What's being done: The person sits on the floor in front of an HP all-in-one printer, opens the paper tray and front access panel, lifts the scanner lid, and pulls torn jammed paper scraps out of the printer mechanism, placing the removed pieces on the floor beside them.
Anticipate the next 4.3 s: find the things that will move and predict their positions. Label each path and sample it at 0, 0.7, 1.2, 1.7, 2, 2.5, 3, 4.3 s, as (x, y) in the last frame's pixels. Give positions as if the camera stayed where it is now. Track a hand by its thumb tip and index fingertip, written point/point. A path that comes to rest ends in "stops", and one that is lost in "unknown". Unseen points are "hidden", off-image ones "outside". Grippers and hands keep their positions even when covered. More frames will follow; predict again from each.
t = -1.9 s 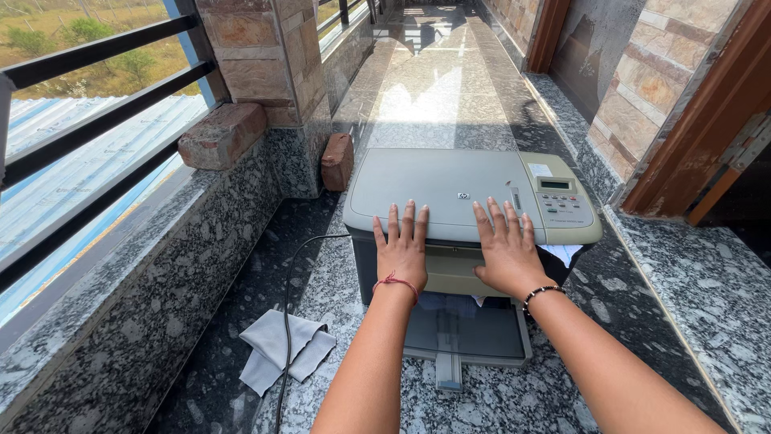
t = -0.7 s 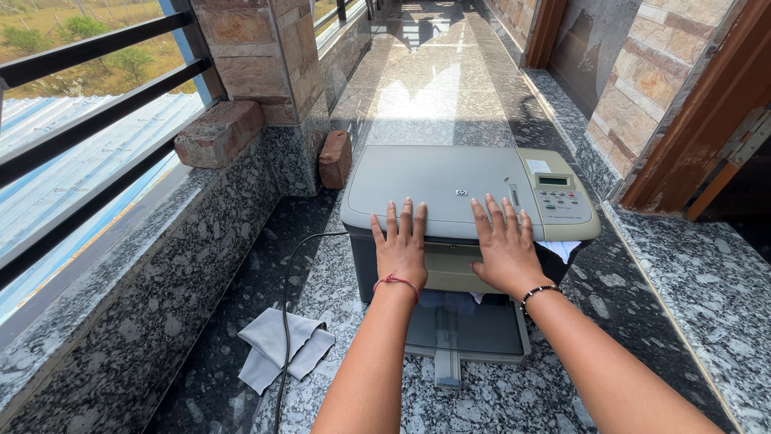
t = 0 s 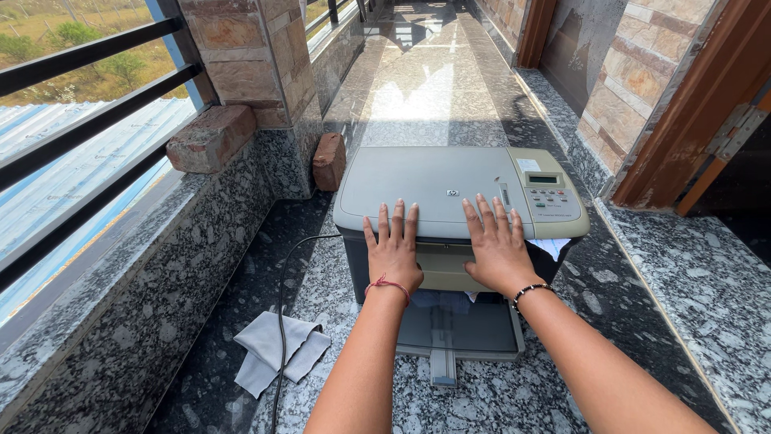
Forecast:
translucent gray paper tray cover: (457, 327) (457, 327) (457, 327) (457, 327) (457, 327) (457, 327) (454, 329) (456, 308)
left hand: (408, 268)/(414, 205) (400, 270)/(414, 220) (412, 336)/(385, 299) (413, 347)/(387, 314) (408, 359)/(386, 319) (428, 393)/(448, 363) (436, 396)/(449, 365) (439, 403)/(450, 364)
right hand: (466, 268)/(465, 203) (479, 270)/(476, 218) (505, 342)/(507, 317) (508, 349)/(519, 324) (505, 350)/(519, 325) (494, 355)/(504, 329) (480, 350)/(471, 358) (502, 321)/(488, 317)

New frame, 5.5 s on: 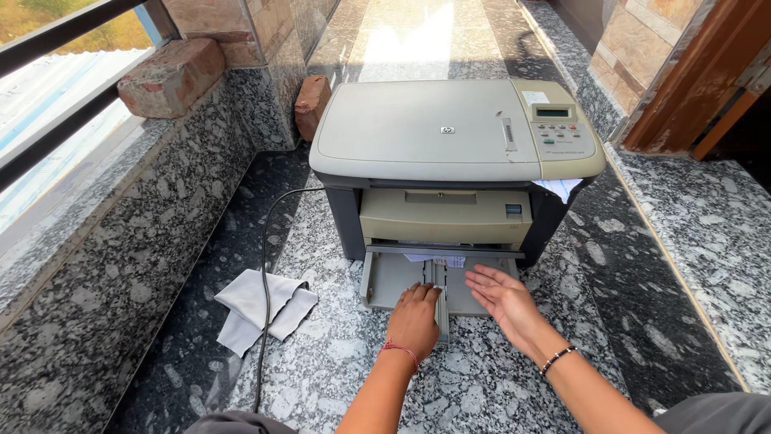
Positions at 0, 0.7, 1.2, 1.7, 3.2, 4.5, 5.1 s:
long torn paper scrap with orange mark: (449, 260) (447, 260) (451, 272) (443, 289) (631, 271) stops
left hand: (426, 318)/(438, 289) (429, 308)/(413, 280) (427, 309)/(413, 281) (434, 315)/(426, 294) (608, 306)/(608, 267) (438, 332)/(414, 280) (431, 338)/(412, 284)
right hand: (484, 286)/(475, 269) (459, 303)/(455, 262) (463, 317)/(455, 277) (466, 311)/(464, 307) (640, 279)/(659, 286) (447, 323)/(444, 298) (431, 305)/(432, 266)

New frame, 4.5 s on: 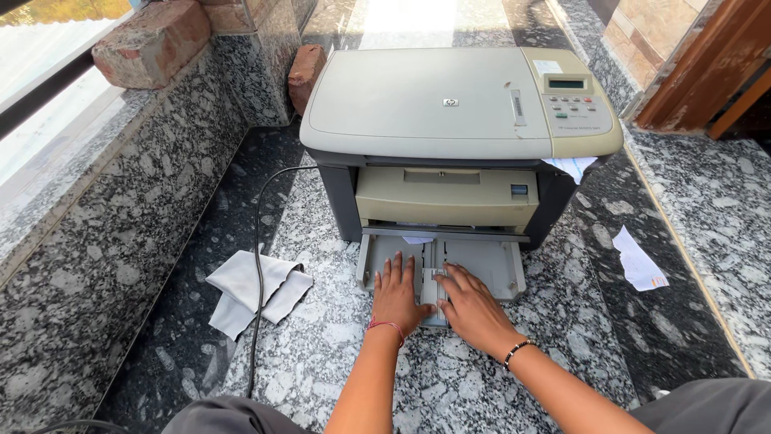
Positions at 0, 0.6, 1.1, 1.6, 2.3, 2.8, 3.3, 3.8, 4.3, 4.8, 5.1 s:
small curled paper scrap: (417, 240) (417, 240) (413, 239) (421, 239) (426, 245) (428, 246) (437, 248) (461, 259) (529, 271) (641, 236) (670, 229)
left hand: (432, 311)/(409, 259) (424, 317)/(407, 262) (424, 316)/(408, 261) (426, 314)/(410, 260) (428, 313)/(411, 259) (429, 313)/(412, 258) (430, 313)/(411, 258) (429, 312)/(412, 258) (464, 299)/(453, 267) (563, 278)/(553, 266) (597, 278)/(595, 263)
right hand: (441, 303)/(439, 277) (426, 285)/(428, 244) (416, 280)/(422, 240) (418, 283)/(422, 241) (421, 270)/(429, 232) (424, 261)/(440, 234) (442, 262)/(441, 242) (478, 268)/(460, 253) (547, 275)/(533, 263) (657, 242)/(650, 230) (676, 236)/(677, 225)

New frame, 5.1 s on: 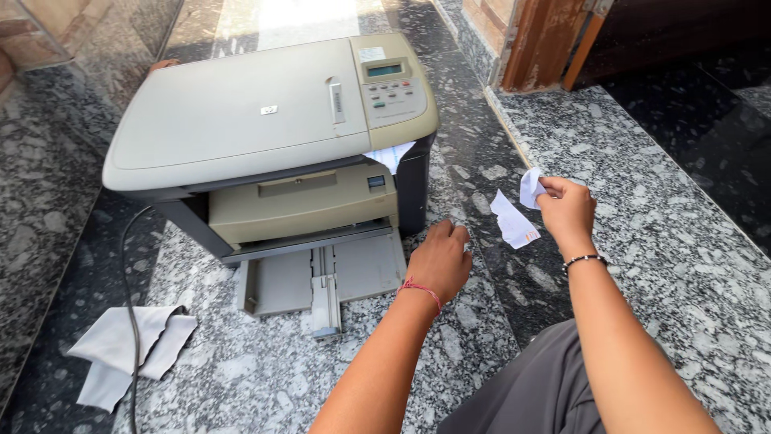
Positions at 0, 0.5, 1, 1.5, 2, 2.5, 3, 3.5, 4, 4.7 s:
gray sliding paper guide: (324, 305) (324, 305) (324, 305) (324, 305) (324, 305) (324, 305) (324, 305) (324, 305) (322, 291) (314, 277)
small curled paper scrap: (531, 188) (534, 191) (526, 213) stops
left hand: (468, 254)/(464, 241) (492, 240)/(489, 220) (476, 243)/(471, 202) (438, 247)/(435, 199) (359, 281)/(367, 261) (314, 322)/(302, 296) (297, 345)/(307, 289) stops
right hand: (539, 194)/(539, 182) (540, 205)/(533, 191) (495, 230)/(532, 177) (460, 236)/(487, 158) (377, 280)/(365, 233) (338, 336)/(349, 292) (334, 349)/(353, 281) (333, 340)/(350, 284) (330, 326)/(351, 287) (329, 305)/(352, 288)

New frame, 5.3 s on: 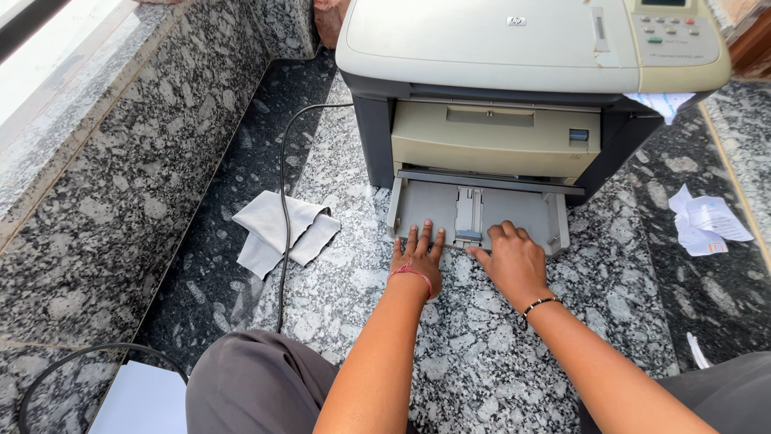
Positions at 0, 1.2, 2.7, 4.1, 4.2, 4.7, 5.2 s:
translucent gray paper tray cover: (490, 182) (494, 187) (493, 212) stops
left hand: (424, 278)/(441, 228) (439, 195)/(449, 173) (445, 202)/(459, 175) (446, 148)/(484, 58) (447, 150)/(483, 61) (452, 154)/(484, 62) (517, 110)/(533, 31)
right hand: (469, 254)/(494, 244) (561, 220)/(570, 182) (547, 222)/(557, 183) (589, 170)/(612, 59) (589, 172)/(608, 64) (607, 173)/(613, 65) (627, 146)/(609, 65)

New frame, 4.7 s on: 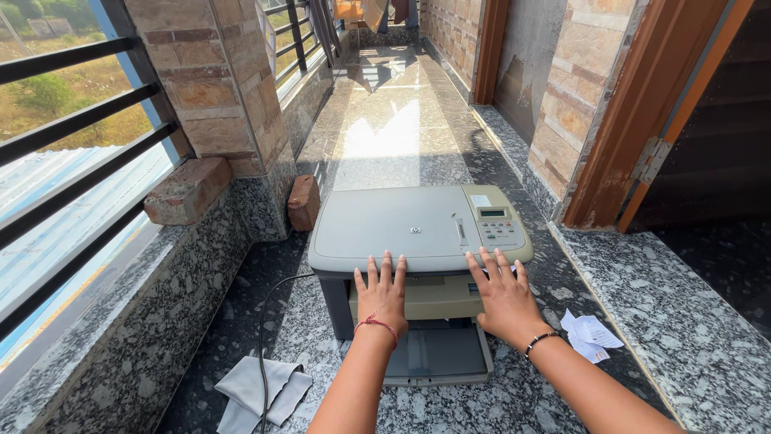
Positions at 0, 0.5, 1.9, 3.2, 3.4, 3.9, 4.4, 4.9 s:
triangular lined paper scrap: (502, 270) (502, 270) (502, 270) (498, 276) (498, 276) (495, 281) (497, 282) (527, 259)
left hand: (391, 313)/(401, 257) (427, 281)/(427, 236) (436, 282)/(436, 246) (434, 269)/(434, 238) (433, 269)/(433, 239) (431, 281)/(434, 242) (444, 286)/(436, 242) (444, 287)/(436, 243)
right hand: (487, 316)/(469, 255) (490, 300)/(467, 255) (493, 275)/(501, 247) (503, 280)/(501, 286) (503, 280)/(502, 286) (510, 272)/(501, 279) (510, 269)/(503, 274) (546, 253)/(537, 256)

